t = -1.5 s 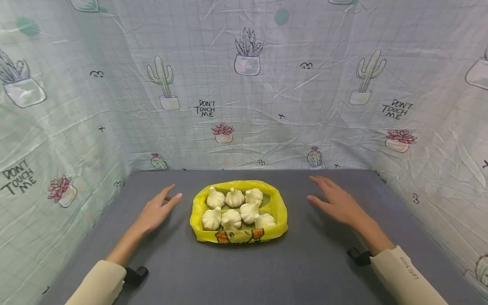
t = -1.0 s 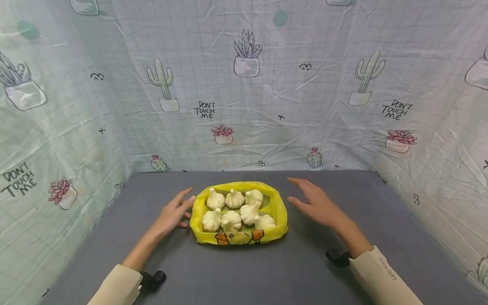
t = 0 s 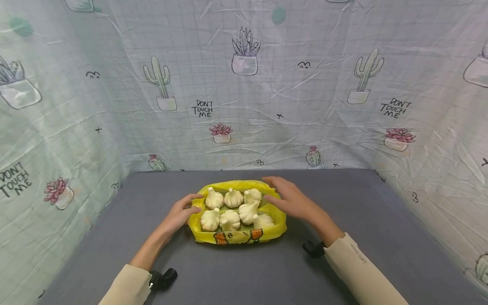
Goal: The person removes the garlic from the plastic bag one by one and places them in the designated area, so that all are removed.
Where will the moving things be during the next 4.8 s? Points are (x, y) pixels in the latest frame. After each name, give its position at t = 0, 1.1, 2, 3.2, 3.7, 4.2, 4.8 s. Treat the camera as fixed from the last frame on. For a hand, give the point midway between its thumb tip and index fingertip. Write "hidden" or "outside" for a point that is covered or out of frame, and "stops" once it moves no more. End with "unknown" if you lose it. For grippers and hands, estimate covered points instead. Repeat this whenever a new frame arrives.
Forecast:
white garlic bulb: (252, 197) (252, 197) (252, 198) (250, 199) (250, 197) (253, 194) (263, 187)
right hand: (260, 188) (251, 183) (244, 193) (244, 197) (243, 196) (246, 190) (257, 186)

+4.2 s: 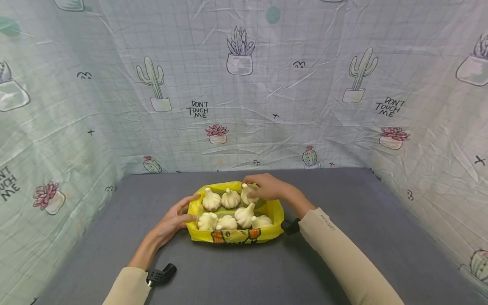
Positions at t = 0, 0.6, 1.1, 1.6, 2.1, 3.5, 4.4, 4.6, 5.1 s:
white garlic bulb: (249, 195) (260, 188) (273, 189) (283, 187) (290, 184) (303, 178) (302, 182) (300, 184) (296, 184)
right hand: (242, 191) (254, 187) (268, 187) (278, 184) (286, 182) (300, 175) (300, 179) (298, 181) (294, 182)

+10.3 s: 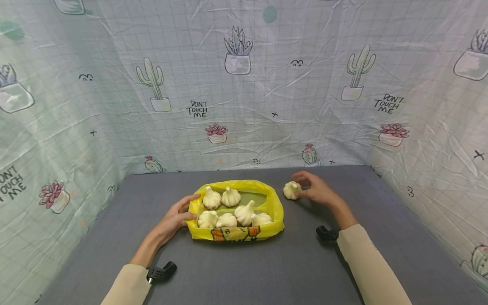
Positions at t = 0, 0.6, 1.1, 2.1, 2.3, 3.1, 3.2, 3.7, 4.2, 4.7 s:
white garlic bulb: (262, 220) (262, 220) (262, 220) (262, 220) (262, 220) (261, 221) (261, 221) (261, 220) (259, 214) (257, 207)
right hand: (292, 186) (290, 177) (279, 176) (255, 207) (254, 213) (251, 223) (251, 224) (251, 224) (249, 215) (248, 205)

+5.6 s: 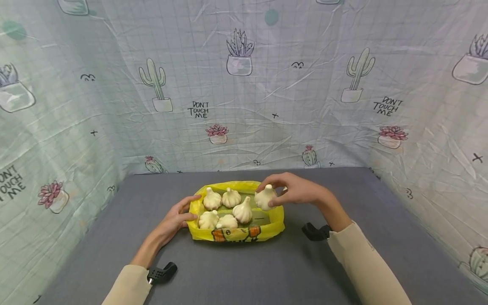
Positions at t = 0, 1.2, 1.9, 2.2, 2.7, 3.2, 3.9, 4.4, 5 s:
white garlic bulb: (265, 198) (277, 196) (286, 191) (289, 188) (297, 183) (304, 179) (312, 176) (315, 177) (315, 182)
right hand: (261, 200) (273, 197) (281, 192) (286, 189) (294, 184) (300, 180) (308, 175) (312, 176) (312, 181)

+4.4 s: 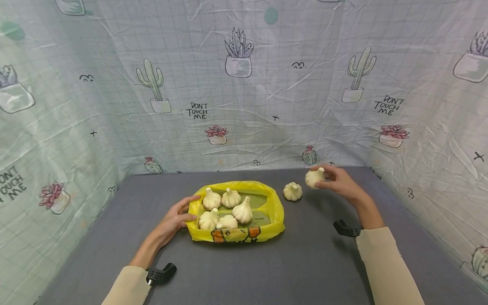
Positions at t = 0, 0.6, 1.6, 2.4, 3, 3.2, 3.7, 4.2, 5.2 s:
white garlic bulb: (315, 178) (315, 183) (314, 187) stops
right hand: (312, 177) (312, 182) (311, 185) (310, 187) (310, 188) (310, 188) (310, 188) (313, 183) (314, 185)

